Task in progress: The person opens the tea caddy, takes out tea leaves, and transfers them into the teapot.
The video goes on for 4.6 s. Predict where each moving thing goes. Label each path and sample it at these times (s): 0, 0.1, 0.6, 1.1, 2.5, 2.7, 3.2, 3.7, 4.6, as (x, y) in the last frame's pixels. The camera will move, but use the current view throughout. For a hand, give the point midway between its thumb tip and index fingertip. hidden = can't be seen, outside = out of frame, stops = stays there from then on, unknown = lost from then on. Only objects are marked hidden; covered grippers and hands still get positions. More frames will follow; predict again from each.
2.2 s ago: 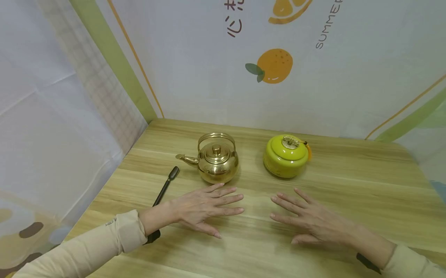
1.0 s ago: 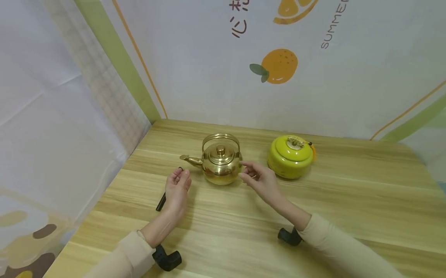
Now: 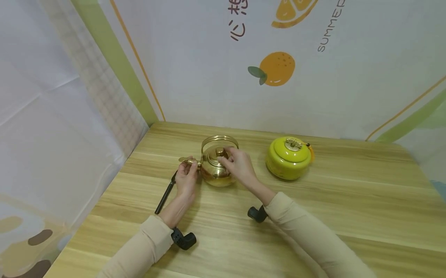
gold teapot lid: (220, 155) (220, 155) (219, 155) (218, 155) (245, 184) (246, 189) (246, 196) (246, 199) (247, 200)
right hand: (217, 153) (216, 153) (216, 152) (215, 151) (243, 184) (244, 188) (244, 196) (245, 200) (245, 199)

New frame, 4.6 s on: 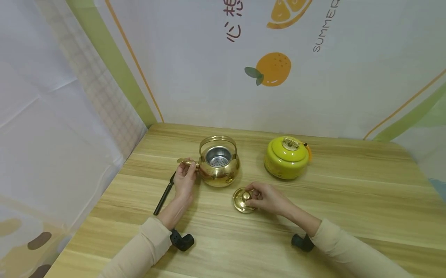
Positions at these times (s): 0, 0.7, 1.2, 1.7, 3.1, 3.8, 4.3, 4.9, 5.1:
left hand: (188, 161) (183, 173) (209, 176) (245, 167) (270, 154) stops
right hand: (243, 199) (260, 191) (277, 181) (295, 166) (292, 145) stops

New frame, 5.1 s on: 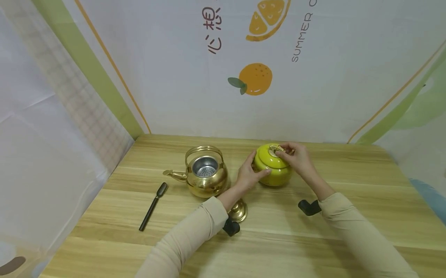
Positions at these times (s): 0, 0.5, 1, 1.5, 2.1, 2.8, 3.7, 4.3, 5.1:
yellow-green tea caddy lid with tassel: (273, 154) (274, 155) (274, 155) (273, 155) (273, 155) (272, 155) (281, 152) (321, 165) (322, 181)
right hand: (276, 150) (275, 151) (275, 151) (274, 150) (274, 150) (275, 150) (285, 147) (324, 160) (325, 176)

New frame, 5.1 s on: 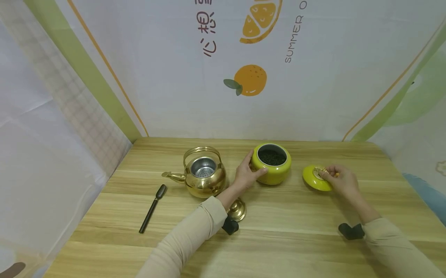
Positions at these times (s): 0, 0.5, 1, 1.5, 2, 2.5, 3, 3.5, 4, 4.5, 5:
right hand: (320, 173) (320, 176) (319, 177) (321, 174) (324, 165) (308, 160) (288, 156) (279, 155) stops

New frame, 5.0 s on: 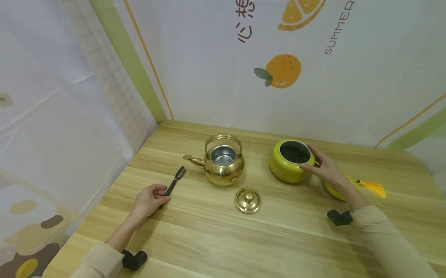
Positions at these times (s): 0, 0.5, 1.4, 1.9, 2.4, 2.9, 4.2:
dark tea scoop: (171, 186) (173, 187) (189, 194) (223, 189) (255, 173) (271, 165) (283, 149)
left hand: (164, 195) (163, 195) (178, 203) (208, 198) (239, 182) (256, 169) (271, 145)

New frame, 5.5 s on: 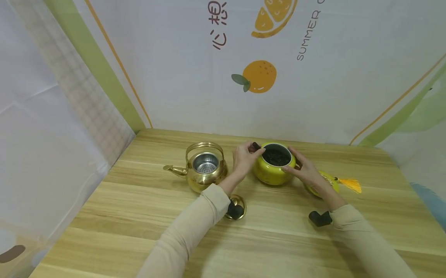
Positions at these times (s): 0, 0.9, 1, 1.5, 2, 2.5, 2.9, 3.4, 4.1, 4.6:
left hand: (260, 150) (265, 154) (266, 154) (267, 154) (268, 154) (266, 154) (266, 153) (269, 155) (266, 153) (260, 152)

